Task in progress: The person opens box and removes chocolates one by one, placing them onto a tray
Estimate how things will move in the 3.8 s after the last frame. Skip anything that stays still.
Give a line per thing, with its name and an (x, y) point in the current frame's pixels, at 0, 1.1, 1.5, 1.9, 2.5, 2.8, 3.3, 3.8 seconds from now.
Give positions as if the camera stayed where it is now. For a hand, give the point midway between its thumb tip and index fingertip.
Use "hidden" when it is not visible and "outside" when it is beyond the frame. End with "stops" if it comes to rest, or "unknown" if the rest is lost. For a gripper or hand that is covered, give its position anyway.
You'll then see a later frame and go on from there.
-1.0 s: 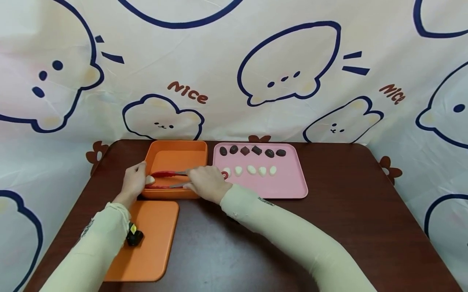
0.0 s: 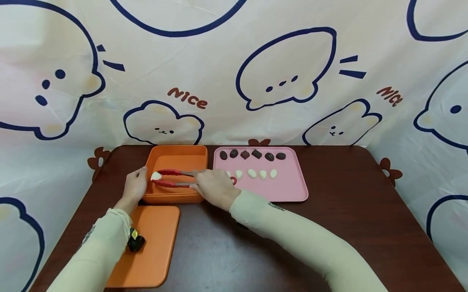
red-tipped metal tongs: (190, 179) (223, 176) (239, 179) (253, 181) (272, 184) (279, 186) (295, 187) (307, 184)
white chocolate piece: (156, 176) (185, 166) (201, 168) (215, 169) (235, 169) (243, 171) (259, 169) (272, 164)
left hand: (140, 165) (144, 174) (143, 173) (141, 166) (140, 166) (146, 170) (144, 169) (141, 165)
right hand: (189, 183) (221, 179) (238, 181) (252, 183) (273, 186) (280, 190) (296, 189) (306, 186)

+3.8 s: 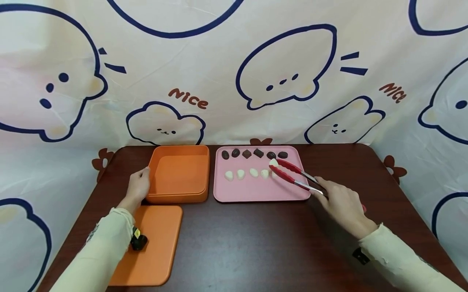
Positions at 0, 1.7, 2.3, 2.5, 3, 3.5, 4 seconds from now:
red-tipped metal tongs: (309, 182) (318, 188) (321, 189) stops
white chocolate piece: (273, 163) (284, 172) stops
right hand: (308, 185) (318, 191) stops

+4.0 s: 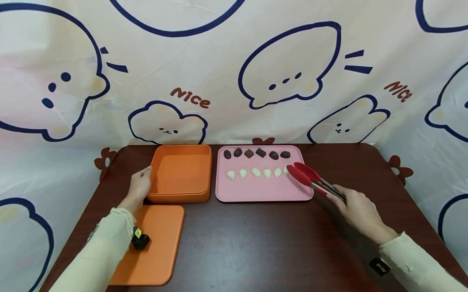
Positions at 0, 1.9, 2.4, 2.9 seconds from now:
red-tipped metal tongs: (325, 188) (342, 187) (342, 193) (342, 196)
right hand: (324, 192) (340, 190) (343, 196) (339, 199)

